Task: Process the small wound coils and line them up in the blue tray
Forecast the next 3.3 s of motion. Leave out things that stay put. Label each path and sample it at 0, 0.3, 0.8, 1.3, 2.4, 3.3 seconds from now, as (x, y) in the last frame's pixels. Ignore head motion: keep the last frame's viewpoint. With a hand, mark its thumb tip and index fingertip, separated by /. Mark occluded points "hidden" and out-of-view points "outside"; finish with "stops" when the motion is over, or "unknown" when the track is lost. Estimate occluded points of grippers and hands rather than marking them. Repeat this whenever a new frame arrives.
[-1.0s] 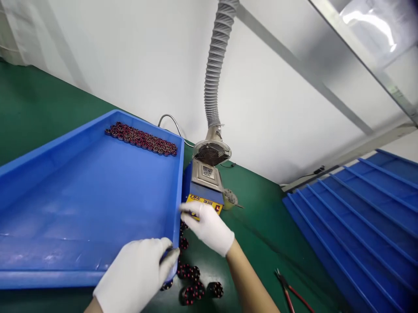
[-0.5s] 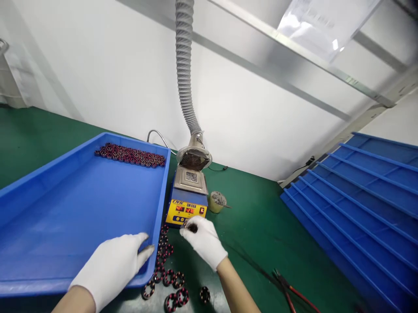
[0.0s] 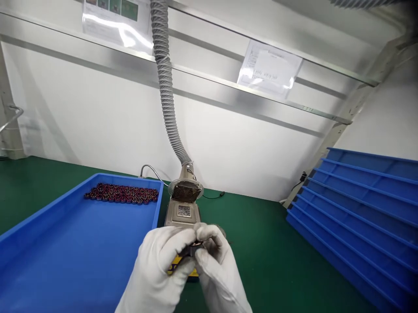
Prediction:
small copper-wound ring coil: (194, 248) (190, 254) (190, 242) (187, 245) (176, 251) (187, 237)
left hand: (189, 257)/(191, 236) (185, 260)/(191, 246) (181, 254)/(188, 237) (178, 254)/(187, 227) (166, 244)/(167, 244) (160, 236)/(160, 220)
right hand: (204, 253)/(203, 242) (199, 246)/(200, 251) (186, 244)/(186, 227) (196, 237)/(188, 230) (183, 247)/(182, 235) (180, 244)/(193, 243)

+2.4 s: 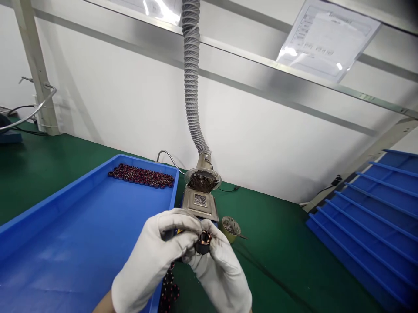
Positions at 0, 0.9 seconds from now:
small copper-wound ring coil: (203, 243) (211, 229)
left hand: (193, 234)/(196, 235) (187, 225)/(186, 208)
right hand: (209, 239)/(206, 226) (205, 235)/(218, 236)

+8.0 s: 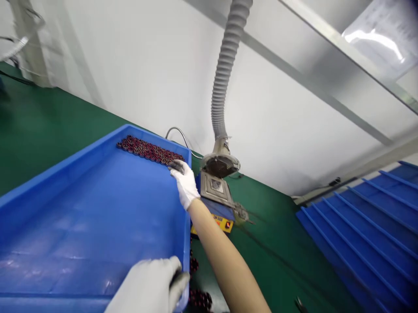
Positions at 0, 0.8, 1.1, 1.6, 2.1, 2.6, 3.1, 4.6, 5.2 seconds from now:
small red-wound ring coil: hidden (250, 232) (304, 250) (300, 258) (284, 240) (281, 237) (277, 235) (271, 236) (271, 238)
right hand: (172, 172)/(173, 164) (241, 242)/(239, 229) (319, 265)/(306, 243) (333, 244)/(320, 245) (282, 238)/(271, 222) (293, 248)/(287, 224) (287, 232)/(270, 218) (284, 235)/(272, 223) (278, 237)/(264, 224)

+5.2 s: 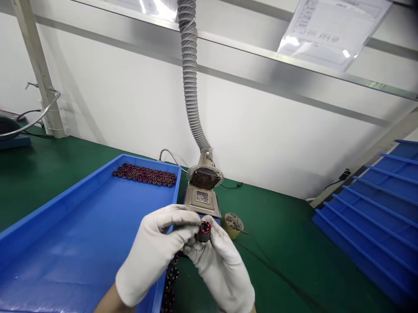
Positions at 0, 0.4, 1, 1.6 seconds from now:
left hand: (196, 230)/(199, 223) (196, 233)/(199, 221) (205, 225)/(204, 207) (187, 214)/(182, 210)
right hand: (212, 230)/(207, 221) (212, 232)/(211, 223) (200, 239)/(210, 247) (194, 242)/(202, 256)

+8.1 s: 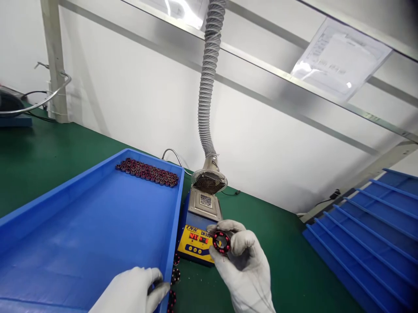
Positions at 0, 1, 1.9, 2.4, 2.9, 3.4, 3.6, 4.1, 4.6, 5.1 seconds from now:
small red-wound ring coil: (221, 243) (192, 276) (171, 188) stops
small copper-wound ring coil: hidden hidden hidden hidden (218, 265) (245, 243) (241, 244) (239, 244) (236, 238) (236, 240)
left hand: (162, 282)/(159, 295) (137, 242)/(138, 231) (125, 263)/(127, 271) unknown
right hand: (214, 248)/(236, 257) (184, 283)/(197, 303) (154, 193)/(159, 191) (197, 279)/(187, 275) (213, 272)/(215, 265) (255, 263)/(251, 239) (255, 256)/(248, 237) (256, 241)/(251, 231) (241, 241)/(235, 224) (245, 239)/(236, 225)

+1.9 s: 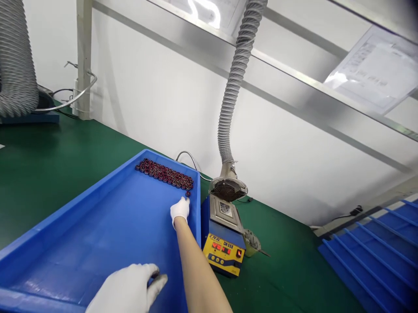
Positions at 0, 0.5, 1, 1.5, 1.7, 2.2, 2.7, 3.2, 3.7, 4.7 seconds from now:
small copper-wound ring coil: hidden hidden (247, 282) (301, 274) (296, 273) (295, 274) (288, 265) (290, 269) (286, 269) (280, 272)
right hand: (174, 198)/(179, 195) (228, 295)/(219, 291) (243, 289)/(244, 282) (318, 299)/(306, 269) (319, 292)/(304, 267) (316, 275)/(306, 260) (297, 271)/(281, 248) (299, 268)/(284, 250) (292, 272)/(274, 252) (262, 270)/(287, 285)

